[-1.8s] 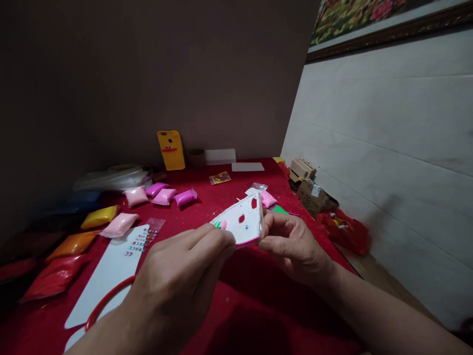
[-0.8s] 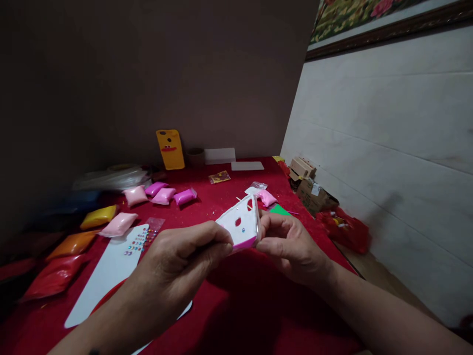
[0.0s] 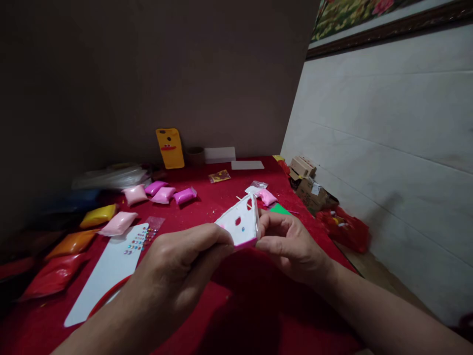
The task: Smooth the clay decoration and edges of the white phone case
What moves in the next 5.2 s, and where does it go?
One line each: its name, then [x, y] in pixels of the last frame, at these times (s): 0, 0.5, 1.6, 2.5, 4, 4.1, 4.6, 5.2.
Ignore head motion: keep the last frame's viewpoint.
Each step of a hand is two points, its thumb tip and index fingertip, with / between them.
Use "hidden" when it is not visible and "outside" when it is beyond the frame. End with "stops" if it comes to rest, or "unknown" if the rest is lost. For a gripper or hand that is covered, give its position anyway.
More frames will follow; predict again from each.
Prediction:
pink plastic sculpting tool: [242, 246] [242, 245] [241, 246] [239, 240] [241, 239] [237, 237] [242, 236] [244, 248]
left hand: [226, 247]/[228, 262] [227, 247]/[228, 265] [223, 246]/[223, 269] [234, 240]/[226, 263] [237, 241]/[227, 264] [233, 239]/[226, 260] [225, 245]/[231, 251] [230, 252]/[226, 269]
right hand: [256, 248]/[261, 240] [255, 247]/[260, 239] [256, 244]/[259, 237] [256, 241]/[258, 235] [257, 239]/[263, 233] [259, 236]/[264, 231] [261, 228]/[265, 227] [257, 247]/[259, 240]

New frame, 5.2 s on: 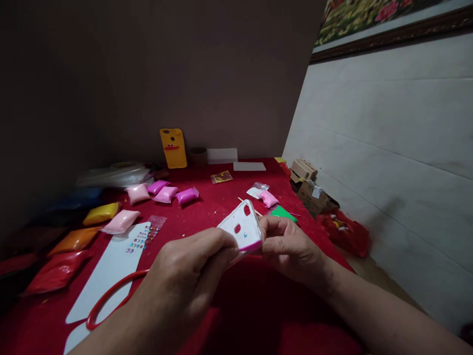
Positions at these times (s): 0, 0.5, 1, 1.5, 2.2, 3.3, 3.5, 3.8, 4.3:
white phone case with clay flower: [236, 234] [234, 237] [227, 249] [237, 231] [235, 240] [232, 242] [231, 243] [231, 244] [230, 251]
pink plastic sculpting tool: [248, 248] [243, 242] [211, 204] [246, 241] [246, 244] [242, 247] stops
left hand: [234, 252]/[230, 269] [234, 248]/[229, 266] [207, 211]/[205, 219] [227, 245]/[234, 255] [231, 247]/[232, 265] [231, 250]/[225, 270] [229, 252]/[222, 273] [227, 249]/[222, 268] [228, 249]/[222, 267]
right hand: [261, 248]/[263, 241] [264, 238]/[266, 236] [269, 225]/[259, 217] [262, 224]/[260, 225] [257, 235]/[260, 236] [259, 228]/[259, 230] [259, 227]/[257, 227] [260, 224]/[257, 224] [258, 228]/[255, 229]

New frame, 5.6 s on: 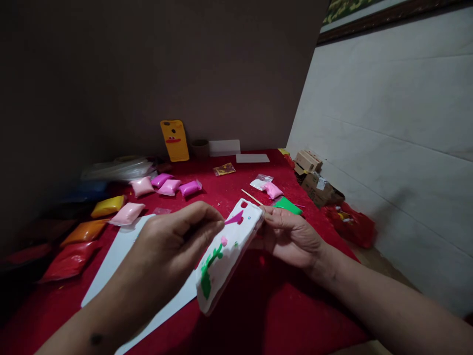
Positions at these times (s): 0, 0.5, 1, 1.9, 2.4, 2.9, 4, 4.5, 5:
white phone case with clay flower: [228, 248] [229, 251] [225, 251] [241, 241] [242, 246] [242, 246] [249, 246] [248, 250] [248, 245]
pink plastic sculpting tool: [232, 220] [221, 204] [225, 204] [224, 201] [245, 224] [245, 227] [207, 191] [225, 208] [219, 206]
left hand: [223, 225]/[220, 236] [222, 213]/[221, 218] [227, 221]/[227, 220] [218, 207]/[213, 215] [235, 231]/[233, 245] [235, 234]/[232, 249] [212, 203]/[208, 213] [228, 214]/[222, 228] [229, 216]/[220, 227]
right hand: [262, 217]/[260, 218] [270, 213]/[266, 209] [267, 209]/[255, 204] [258, 215]/[255, 210] [255, 220]/[254, 222] [256, 221]/[256, 224] [272, 210]/[267, 199] [269, 214]/[260, 201] [263, 213]/[255, 199]

